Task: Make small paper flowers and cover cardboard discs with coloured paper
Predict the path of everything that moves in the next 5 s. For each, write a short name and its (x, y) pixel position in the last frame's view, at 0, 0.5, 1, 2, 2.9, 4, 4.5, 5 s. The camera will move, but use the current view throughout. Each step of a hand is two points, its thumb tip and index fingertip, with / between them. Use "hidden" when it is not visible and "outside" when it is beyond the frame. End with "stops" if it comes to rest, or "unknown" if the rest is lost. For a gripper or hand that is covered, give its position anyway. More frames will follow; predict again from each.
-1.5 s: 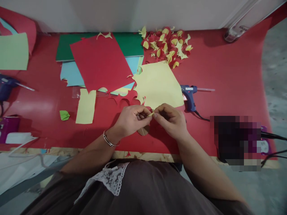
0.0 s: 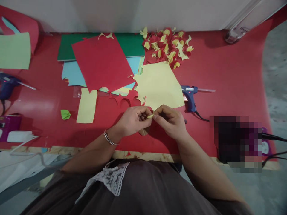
small yellow paper petal: (151, 116) (151, 116) (152, 111) hidden (151, 111) (163, 106) (158, 110) (155, 113)
small red paper petal: hidden hidden hidden hidden hidden (148, 109) (152, 111) (154, 110)
left hand: (154, 122)/(149, 122) (157, 120)/(150, 121) (157, 114)/(148, 113) (153, 110)/(150, 114) (151, 109)/(148, 109) (160, 132)/(157, 129) (146, 114)/(151, 115) (153, 113)/(150, 112)
right hand: (155, 115)/(156, 120) (155, 115)/(157, 120) (154, 113)/(155, 116) (154, 114)/(155, 117) (154, 113)/(153, 113) (167, 106)/(167, 108) (162, 109)/(163, 113) (157, 113)/(159, 116)

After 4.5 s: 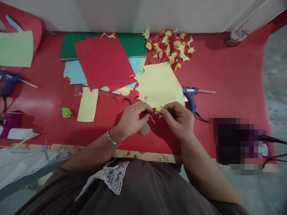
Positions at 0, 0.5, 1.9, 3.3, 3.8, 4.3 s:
small yellow paper petal: (159, 110) (155, 113) (153, 113) (151, 111) (156, 114) (157, 116)
small red paper petal: (153, 111) (155, 110) (151, 111) (154, 106) (161, 110) (160, 111)
left hand: (147, 114)/(151, 115) (154, 113)/(151, 112) (153, 116)/(148, 106) (150, 112)/(151, 108) (153, 112)/(160, 111) (152, 114)/(160, 114)
right hand: (162, 110)/(163, 113) (158, 113)/(160, 116) (156, 113)/(159, 116) (174, 105)/(174, 103) (183, 102)/(184, 101) (183, 101)/(192, 96)

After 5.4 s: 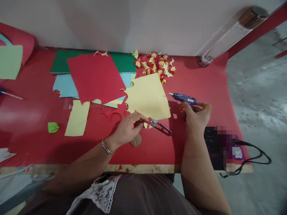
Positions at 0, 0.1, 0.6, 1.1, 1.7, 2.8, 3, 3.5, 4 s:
small yellow paper petal: (146, 125) (146, 125) (145, 123) (145, 123) (144, 121) (142, 118) stops
small red paper petal: (148, 121) (148, 121) (147, 118) (147, 118) (146, 116) (144, 113) stops
blue hot glue gun: (186, 101) (188, 101) (174, 107) (173, 107) (175, 106) (168, 110) stops
left hand: (140, 124)/(147, 123) (141, 124)/(147, 123) (141, 122)/(145, 121) (141, 122)/(145, 121) (140, 121)/(143, 119) (139, 120)/(141, 114) stops
right hand: (184, 105)/(195, 105) (185, 103)/(197, 105) (171, 112)/(185, 107) (174, 116)/(179, 112) (176, 115)/(179, 111) (167, 119)/(175, 114) stops

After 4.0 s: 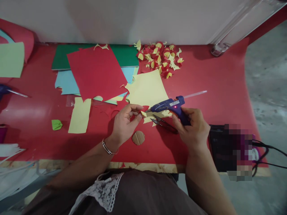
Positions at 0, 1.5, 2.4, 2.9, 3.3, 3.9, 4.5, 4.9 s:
small yellow paper petal: (143, 113) (141, 116) (139, 116) (141, 118) (142, 119) (146, 122) stops
small red paper petal: (145, 109) (142, 112) (139, 112) (141, 113) (142, 114) (146, 119) stops
blue hot glue gun: (173, 106) (178, 102) (187, 100) stops
left hand: (142, 115)/(142, 110) (143, 116)/(141, 111) (142, 117)/(136, 112) (144, 119)/(138, 114) (146, 120)/(139, 115) (150, 123)/(146, 120) (149, 121)/(146, 119) (150, 121)/(145, 120)
right hand: (172, 115)/(180, 110) (176, 112)/(184, 109) (182, 107)/(192, 108) (185, 108)/(193, 105) (171, 114)/(170, 115) (152, 124)/(152, 127) stops

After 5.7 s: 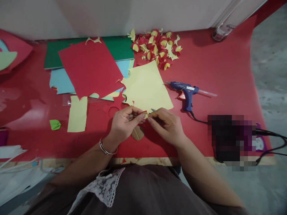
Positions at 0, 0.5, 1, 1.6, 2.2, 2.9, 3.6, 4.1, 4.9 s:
small red paper petal: (144, 112) (144, 112) (144, 112) (143, 116) (144, 114) (144, 115) (145, 116) (147, 115) (147, 118)
left hand: (148, 115)/(143, 116) (148, 115)/(142, 116) (149, 115)/(142, 116) (147, 120)/(143, 117) (146, 115)/(138, 113) (143, 115)/(138, 114) (145, 115)/(137, 114) (145, 118)/(139, 110) (145, 121)/(139, 105)

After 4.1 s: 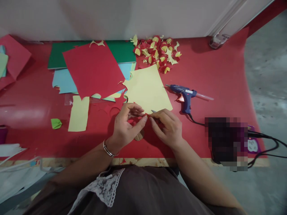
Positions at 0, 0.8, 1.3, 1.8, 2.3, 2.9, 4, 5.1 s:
small red paper petal: (148, 116) (148, 118) (150, 118) (144, 113) (142, 112) (136, 109) (137, 112) (139, 113)
blue hot glue gun: (186, 94) (186, 94) (186, 94) (186, 94) (183, 93) (170, 99) (164, 101) (164, 101)
left hand: (146, 118)/(140, 111) (146, 122)/(140, 105) (146, 123)/(149, 118) (144, 117)/(146, 110) (143, 117)/(144, 109) (136, 112)/(138, 106) (139, 107)/(138, 109) (137, 111)/(138, 108)
right hand: (152, 118)/(149, 120) (151, 119)/(149, 122) (154, 116)/(153, 121) (180, 101)/(188, 101) (179, 101)/(190, 98) (169, 110)/(178, 105) (164, 111)/(171, 108) (166, 111)/(171, 107)

